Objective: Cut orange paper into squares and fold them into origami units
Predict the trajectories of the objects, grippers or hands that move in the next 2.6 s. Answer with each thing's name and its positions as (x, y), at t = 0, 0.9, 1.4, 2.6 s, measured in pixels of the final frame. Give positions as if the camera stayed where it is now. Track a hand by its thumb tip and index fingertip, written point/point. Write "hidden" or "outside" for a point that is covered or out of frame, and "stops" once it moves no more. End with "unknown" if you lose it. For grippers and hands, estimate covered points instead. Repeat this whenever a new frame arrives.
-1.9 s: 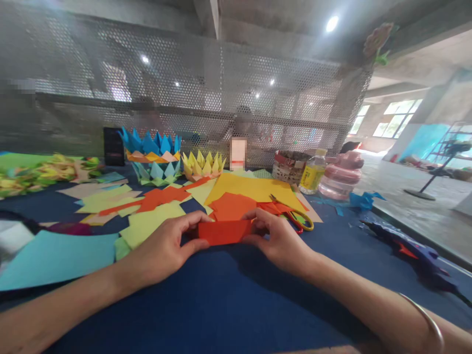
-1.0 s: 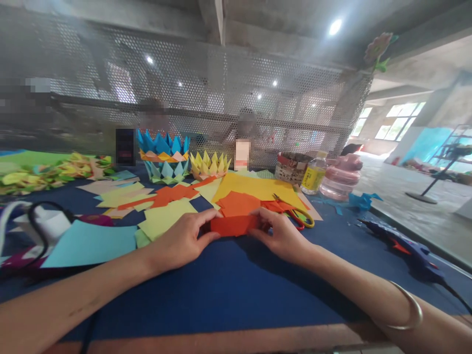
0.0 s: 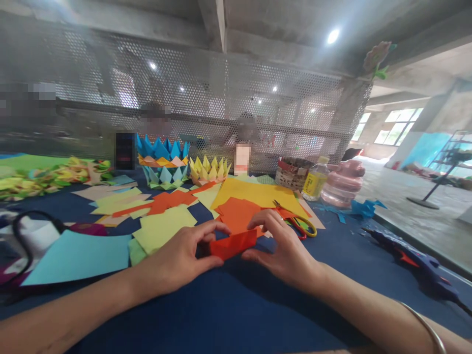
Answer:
folded orange paper square: (232, 245) (223, 264) (232, 262) (237, 259)
left hand: (222, 260)/(230, 236) (225, 256)/(231, 231) (210, 269)/(223, 269) (226, 278)/(230, 288)
right hand: (242, 253)/(249, 233) (242, 267)/(232, 268) (252, 252)/(246, 266) (246, 279)/(245, 274)

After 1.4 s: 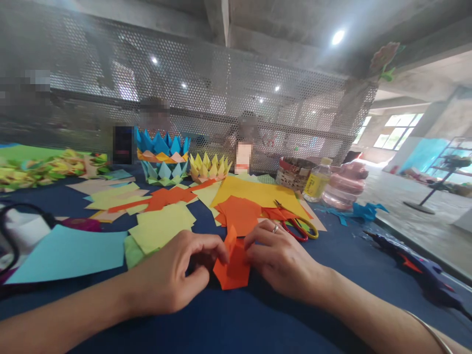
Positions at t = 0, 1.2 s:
left hand: (210, 270)/(224, 270) (227, 280)/(230, 290)
right hand: (254, 253)/(247, 268) (247, 282)/(246, 276)

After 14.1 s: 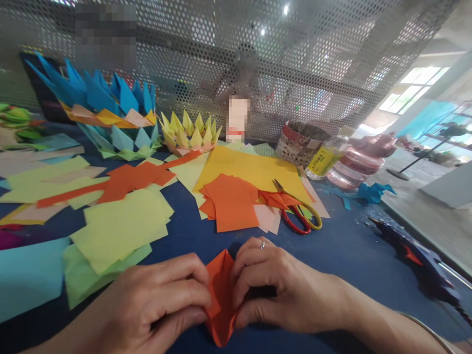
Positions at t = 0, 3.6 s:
right hand: (230, 335)/(235, 318) (230, 299)/(242, 305)

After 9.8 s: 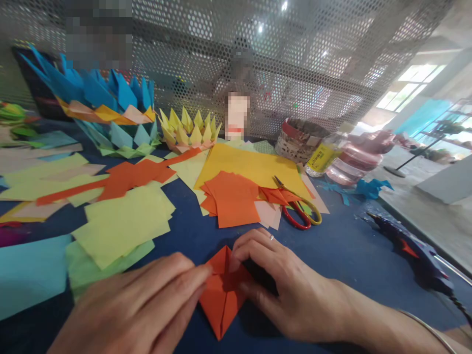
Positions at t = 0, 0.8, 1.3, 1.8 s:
folded orange paper square: (223, 291) (224, 288) (226, 277) (224, 279)
left hand: (188, 289)/(207, 273) (200, 283)/(218, 279) (190, 288)/(218, 279) (195, 302)/(215, 300)
right hand: (253, 281)/(237, 278) (236, 304)/(235, 269) (251, 277)/(241, 299) (231, 297)/(239, 301)

